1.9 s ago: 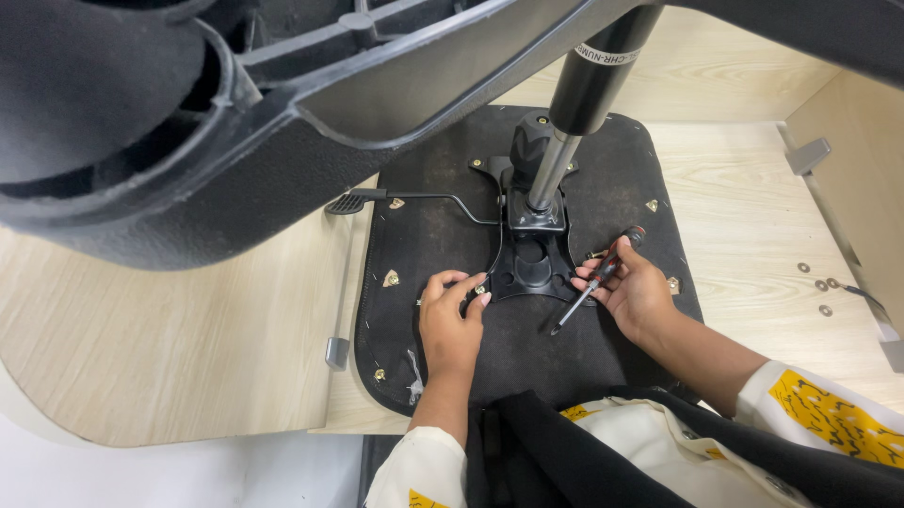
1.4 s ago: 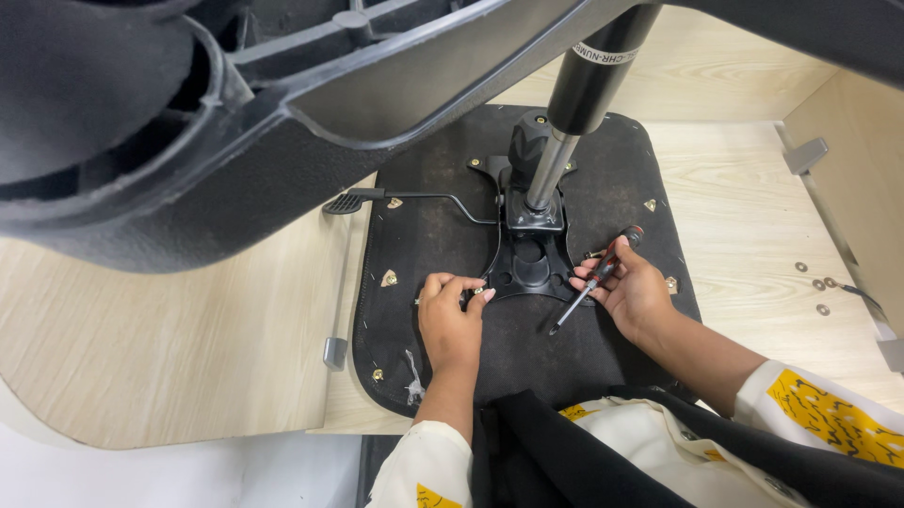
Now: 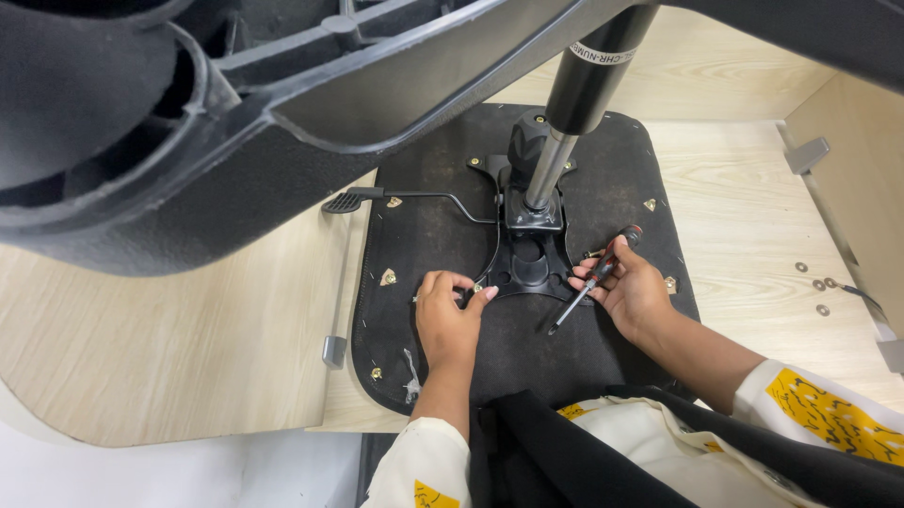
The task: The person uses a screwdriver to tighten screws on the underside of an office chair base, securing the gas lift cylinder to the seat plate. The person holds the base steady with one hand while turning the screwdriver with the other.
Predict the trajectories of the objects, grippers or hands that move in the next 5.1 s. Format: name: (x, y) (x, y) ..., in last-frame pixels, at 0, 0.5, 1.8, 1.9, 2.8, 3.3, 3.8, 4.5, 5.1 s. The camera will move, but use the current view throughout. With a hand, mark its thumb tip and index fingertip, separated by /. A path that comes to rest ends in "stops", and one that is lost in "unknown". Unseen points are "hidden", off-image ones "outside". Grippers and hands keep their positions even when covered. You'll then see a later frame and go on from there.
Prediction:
red and black screwdriver: (599, 271) (600, 270) (600, 270) (601, 270) (602, 272) (607, 264) (592, 269) (659, 253) (652, 232)
brass bolt: (477, 288) (478, 286) (476, 286) (476, 285) (467, 282) (522, 269) (553, 265) (639, 228) (636, 232)
left hand: (493, 295)/(471, 291) (491, 291)/(479, 286) (482, 285)/(482, 276) (483, 286)/(479, 277) (478, 282)/(463, 287) (538, 272)/(519, 258) (559, 253)/(529, 240) (486, 257)/(471, 234) (517, 286)/(491, 244)
right hand: (623, 236)/(599, 255) (625, 235)/(601, 252) (624, 235)/(603, 252) (625, 235)/(600, 252) (625, 236)/(603, 253) (582, 249)/(600, 241) (562, 278)/(573, 260) (633, 233)/(652, 234) (643, 189)/(643, 206)

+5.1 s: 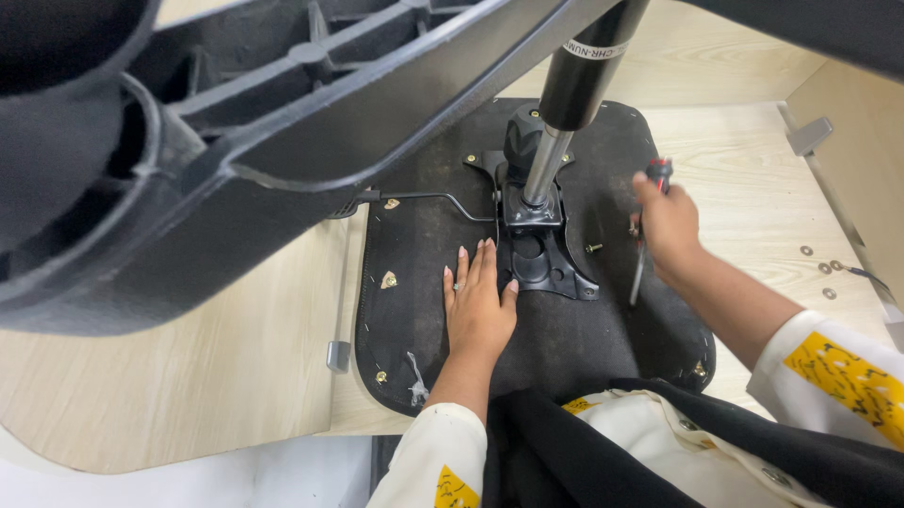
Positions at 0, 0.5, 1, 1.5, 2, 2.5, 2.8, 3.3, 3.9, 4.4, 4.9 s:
red and black screwdriver: (650, 223) (646, 133) (626, 126) (608, 128) (609, 123) (609, 125) (605, 124) (619, 128) (608, 129) stops
left hand: (514, 283)/(487, 242) (522, 260)/(513, 232) (527, 259)/(525, 244) (526, 254)/(523, 239) (550, 219)/(557, 205) (564, 217)/(573, 196) (570, 208)/(577, 185) (594, 177)/(616, 89) (586, 189)/(606, 104) (552, 230)/(565, 204) (553, 275)/(507, 204)
right hand: (640, 179)/(640, 196) (660, 102)/(654, 110) (637, 109)/(638, 101) (614, 113)/(611, 105) (616, 115)/(623, 100) (620, 119)/(624, 104) (613, 117)/(616, 102) (598, 125)/(604, 115) (597, 132)/(607, 106) (604, 123)/(628, 108) (611, 124)/(615, 111)

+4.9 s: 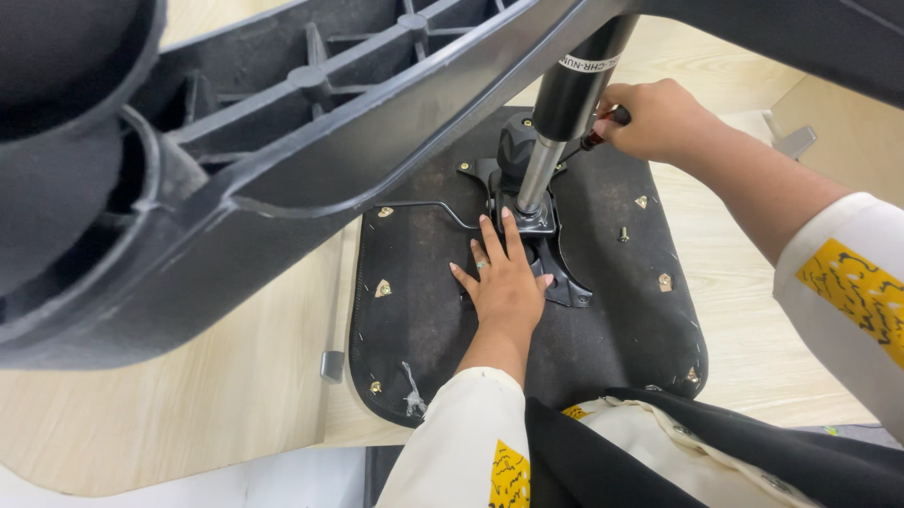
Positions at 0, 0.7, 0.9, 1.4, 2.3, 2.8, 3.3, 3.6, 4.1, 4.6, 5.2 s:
right hand: (605, 131)/(609, 118) (612, 125)/(621, 122) (608, 126)/(620, 122) (612, 135)/(617, 132) (614, 150)/(612, 137) (609, 135)/(608, 129) (608, 132)/(606, 122) (613, 133)/(608, 122) (611, 133)/(608, 127) (607, 114)/(617, 112) (606, 122)/(604, 110)

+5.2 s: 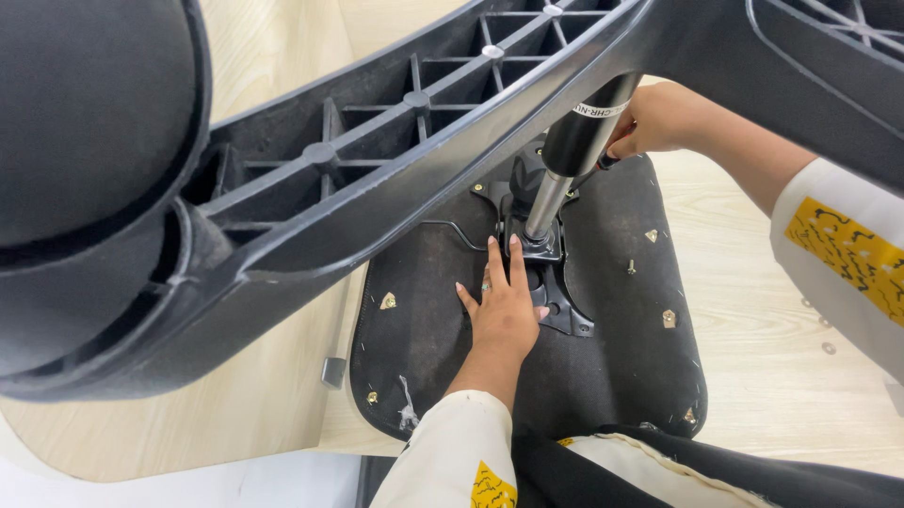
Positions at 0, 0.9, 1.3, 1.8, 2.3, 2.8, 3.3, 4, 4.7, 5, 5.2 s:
red and black screwdriver: (607, 159) (606, 177) (612, 169) (602, 168) (602, 184) (596, 173) (598, 173) (590, 178) (615, 172) (604, 167) (593, 173)
right hand: (615, 155)/(615, 144) (601, 178)/(630, 172) (618, 174)/(627, 162) (619, 184)/(603, 164) (600, 185)/(638, 191) (596, 178)/(621, 165) (604, 169)/(616, 167) (597, 181)/(585, 168) (622, 173)/(625, 174) (620, 160)/(614, 158) (617, 151)/(605, 148)

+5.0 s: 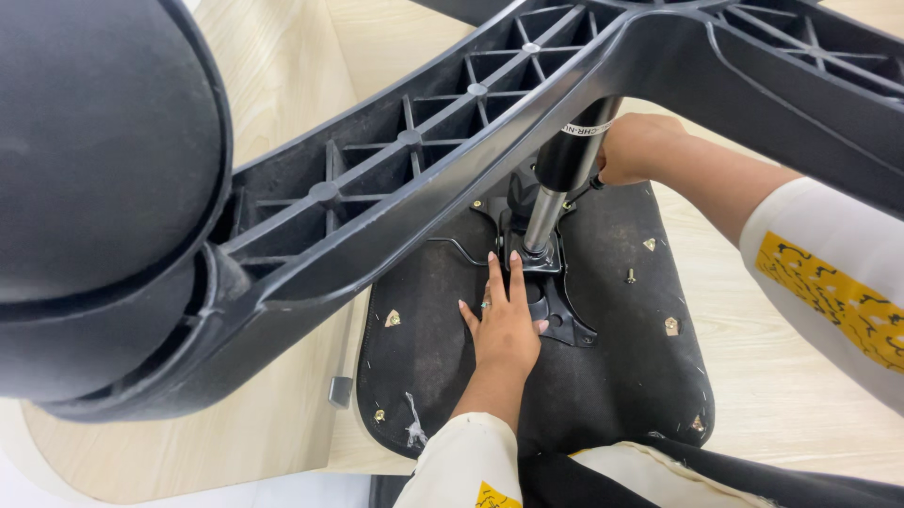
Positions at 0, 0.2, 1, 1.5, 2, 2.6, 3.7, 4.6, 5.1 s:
right hand: (613, 175)/(607, 173) (610, 166)/(598, 164) (596, 192)/(612, 177) (610, 188)/(626, 200) (603, 192)/(613, 188) (615, 203)/(607, 188) (607, 186)/(606, 172) (606, 188)/(595, 172) (610, 196)/(594, 183)

